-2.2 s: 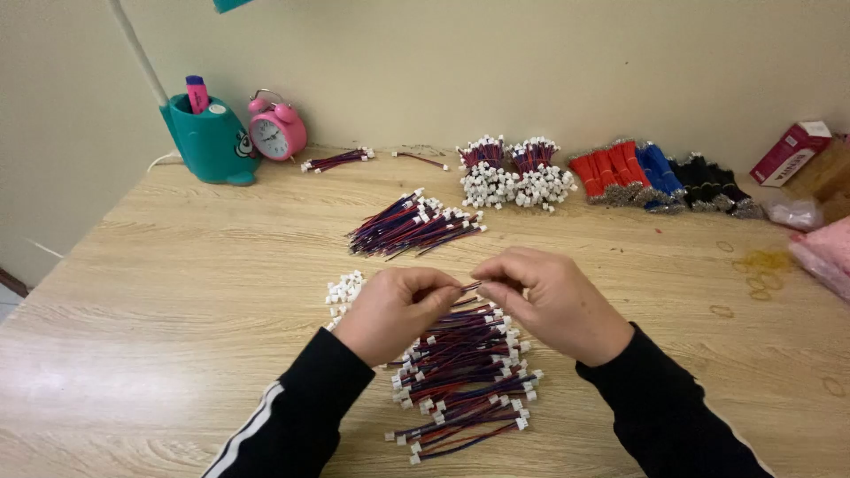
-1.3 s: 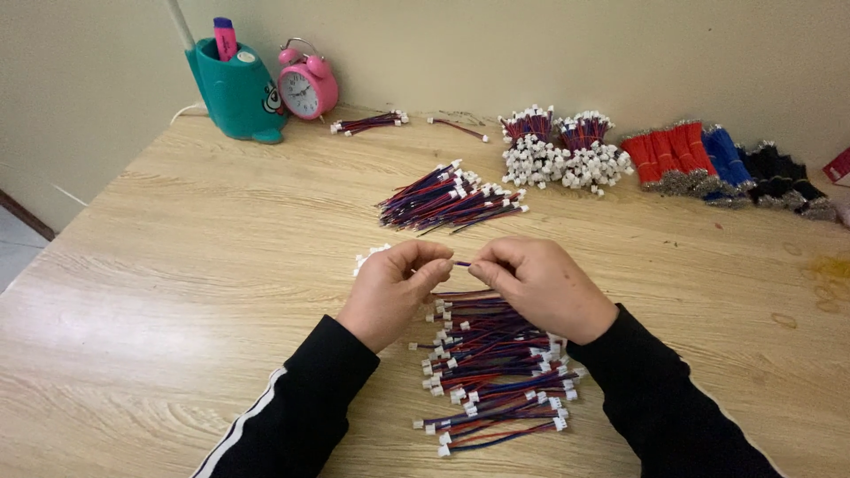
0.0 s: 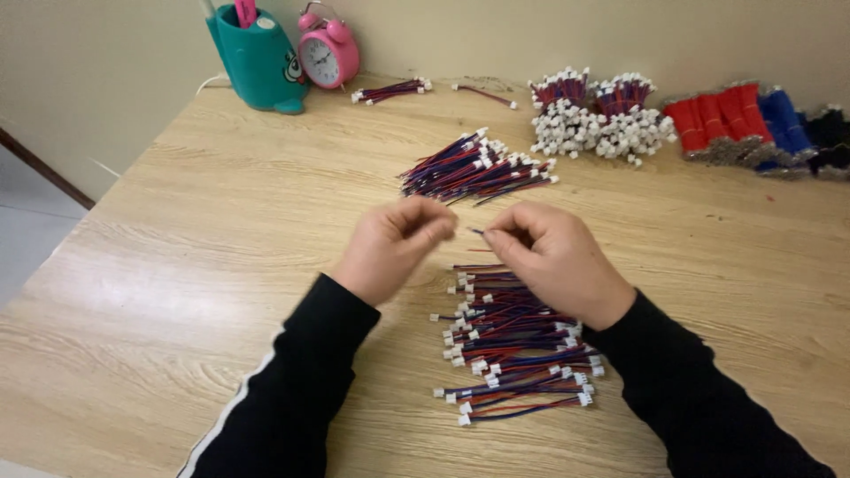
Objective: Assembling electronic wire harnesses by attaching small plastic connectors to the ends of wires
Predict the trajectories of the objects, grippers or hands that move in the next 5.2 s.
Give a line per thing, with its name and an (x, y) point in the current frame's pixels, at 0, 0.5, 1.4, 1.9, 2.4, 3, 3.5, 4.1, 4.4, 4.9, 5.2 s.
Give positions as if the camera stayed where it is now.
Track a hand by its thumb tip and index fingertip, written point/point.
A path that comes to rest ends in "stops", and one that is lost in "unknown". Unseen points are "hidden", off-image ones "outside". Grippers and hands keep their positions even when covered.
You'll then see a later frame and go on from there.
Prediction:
small white plastic connector: hidden hidden hidden hidden (460, 232) (472, 246) (474, 247) (476, 249) (477, 246) (468, 239) (471, 243)
left hand: (452, 225)/(459, 217) (425, 248)/(415, 224) (420, 233)/(417, 232) (426, 237)/(426, 232) (456, 231)/(460, 224) (463, 241)/(474, 237) (467, 244)/(476, 238) (470, 244)/(479, 239) (471, 241)/(480, 236) (463, 235)/(474, 230) (464, 237)/(477, 234)
right hand: (492, 234)/(485, 235) (489, 241)/(486, 246) (485, 248)/(483, 250) (484, 250)/(482, 252) (499, 243)/(496, 245) (498, 249)/(502, 256) (501, 247)/(507, 255) (494, 247)/(498, 257) (491, 245)/(493, 252) (487, 252)/(484, 250) (494, 245)/(502, 252)

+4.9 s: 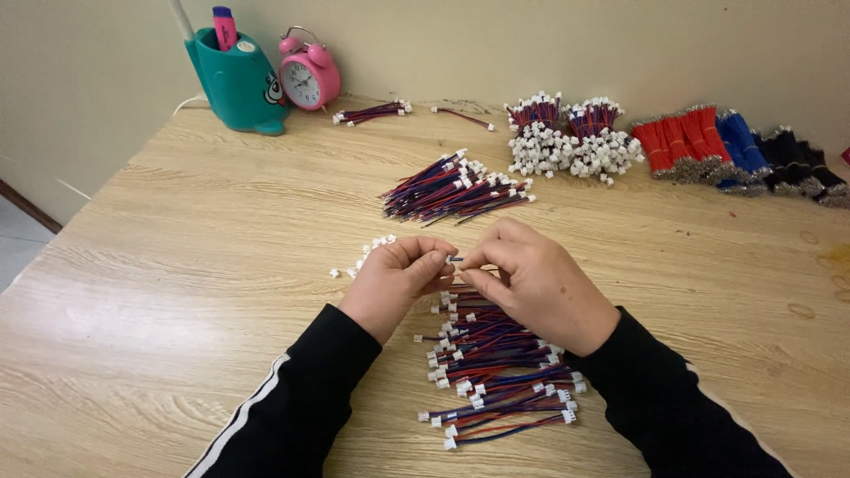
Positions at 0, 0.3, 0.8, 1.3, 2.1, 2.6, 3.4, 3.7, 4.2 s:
red, blue and black wire harness: (462, 262) (469, 264) (467, 264) (463, 260) (466, 261) (487, 272) hidden hidden hidden
red, blue and black wire harness: hidden hidden hidden hidden hidden hidden (527, 209) (530, 198) (484, 264)
left hand: (444, 255)/(454, 250) (445, 257)/(457, 254) (446, 257)/(456, 254) (444, 255)/(455, 252) (449, 256)/(458, 252) (450, 258)/(458, 255) (469, 271)/(476, 247) (452, 252)/(451, 218) (473, 263)/(488, 250)
right hand: (468, 272)/(464, 270) (474, 265)/(483, 272) (473, 264)/(480, 271) (471, 261)/(474, 270) (467, 260)/(472, 267) (523, 228)/(518, 219) (573, 213)/(576, 194) (558, 210)/(563, 194) (486, 269)/(487, 273)

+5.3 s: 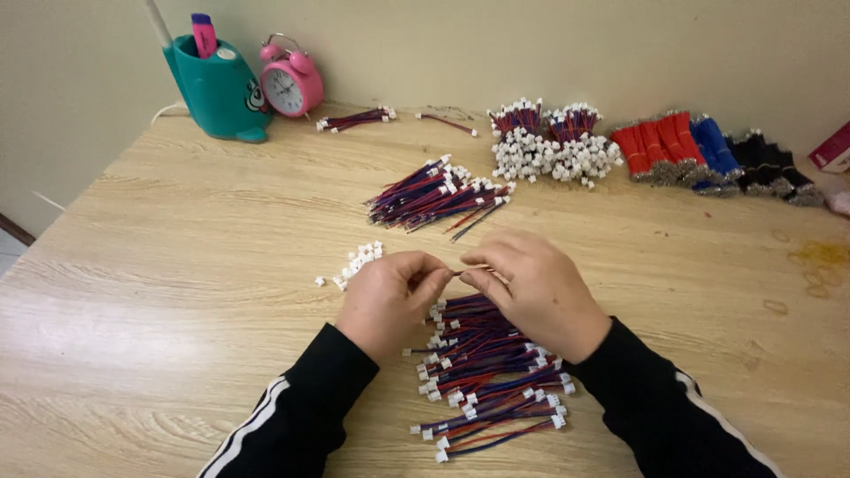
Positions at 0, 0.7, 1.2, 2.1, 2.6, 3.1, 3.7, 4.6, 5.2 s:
small white plastic connector: (320, 280) (320, 280) (320, 280) (348, 258) (449, 277) (452, 282) (443, 274) (452, 283) (450, 283)
left hand: (444, 275)/(447, 276) (445, 269)/(449, 271) (452, 271)/(449, 267) (343, 265)/(344, 254) (442, 279)/(448, 269) (450, 285)/(452, 283) (435, 273)/(444, 265) (443, 281)/(452, 272) (445, 283)/(448, 269)
right hand: (465, 272)/(463, 260) (476, 267)/(471, 272) (474, 271)/(465, 269) (474, 277)/(475, 279) (475, 283)/(477, 284) (471, 286)/(472, 288) (474, 281)/(476, 285) (469, 283)/(475, 290) (470, 285)/(476, 292)

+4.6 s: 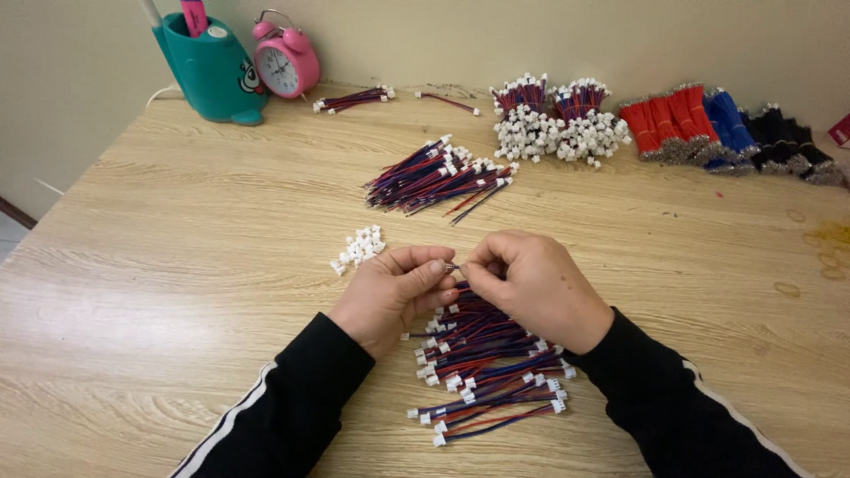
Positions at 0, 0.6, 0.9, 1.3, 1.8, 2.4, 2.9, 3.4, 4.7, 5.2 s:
red, blue and black wire harness: (475, 200) (475, 200) (475, 200) (475, 200) (475, 200) (475, 200) (475, 200) (475, 200) (467, 255) (464, 257)
left hand: (441, 265)/(450, 256) (443, 267)/(446, 252) (443, 268)/(445, 253) (438, 262)/(440, 241) (435, 262)/(438, 244) (442, 266)/(444, 250) (450, 271)/(455, 258) (482, 313)/(478, 288) (446, 261)/(452, 265) (438, 264)/(443, 265)
right hand: (466, 267)/(472, 275) (467, 269)/(473, 276) (464, 268)/(465, 278) (463, 257)/(455, 262) (462, 268)/(472, 273) (461, 270)/(473, 274) (505, 225)/(498, 214) (515, 192)/(507, 184) (482, 264)/(486, 251) (469, 262)/(465, 250)

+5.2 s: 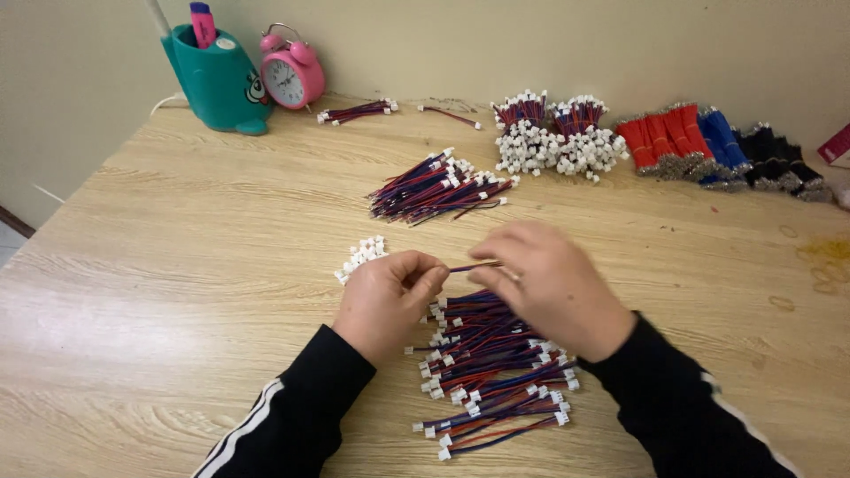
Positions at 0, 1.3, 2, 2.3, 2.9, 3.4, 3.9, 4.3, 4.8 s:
red, blue and black wire harness: (467, 267) (460, 266) (462, 271) (464, 267) (464, 273) (463, 278) (459, 281) stops
small white plastic connector: hidden hidden hidden hidden (354, 276) (419, 263) (432, 270) (430, 264) (439, 274)
left hand: (442, 274)/(447, 275) (441, 264)/(446, 268) (448, 268)/(450, 267) (436, 260)/(444, 258) (349, 286)/(350, 276) (424, 270)/(429, 246) (429, 270)/(444, 260) (425, 259)/(438, 259) (430, 268)/(442, 267)
right hand: (474, 272)/(469, 260) (474, 269)/(470, 274) (473, 268)/(461, 265) (473, 270)/(469, 269) (474, 279)/(471, 282) (470, 281)/(470, 286) stops

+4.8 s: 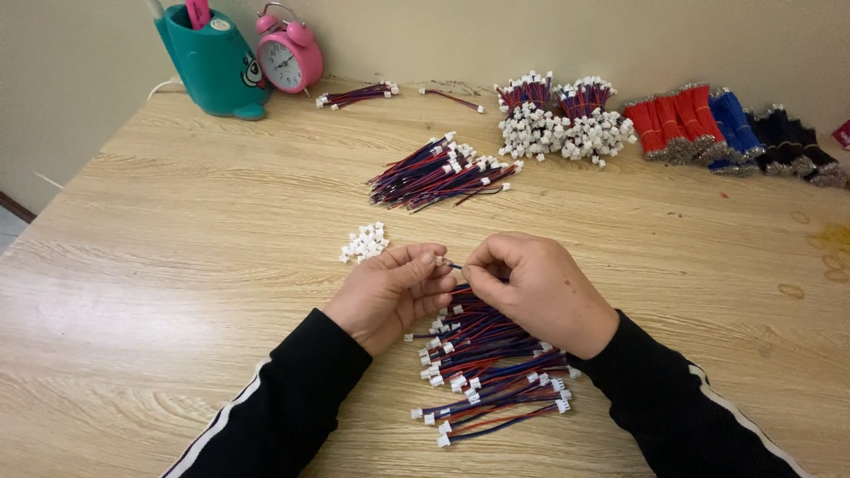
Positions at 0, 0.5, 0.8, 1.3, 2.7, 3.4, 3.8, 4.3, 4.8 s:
red, blue and black wire harness: (457, 267) (457, 267) (459, 266) (460, 268) (460, 266) (461, 264) (462, 263) (460, 267) (487, 275)
left hand: (431, 255)/(443, 253) (434, 255)/(446, 253) (435, 257)/(448, 253) (439, 259)/(448, 254) (441, 260)/(450, 256) (438, 258)/(449, 254) (440, 258)/(448, 255) (446, 262)/(452, 257) (457, 273)/(446, 281)
right hand: (469, 269)/(471, 277) (468, 269)/(472, 276) (472, 270)/(477, 276) (473, 272)/(481, 280) (467, 269)/(474, 274) (471, 263)/(479, 273) (472, 262)/(484, 273) (461, 269)/(473, 274) (507, 185)/(509, 179)

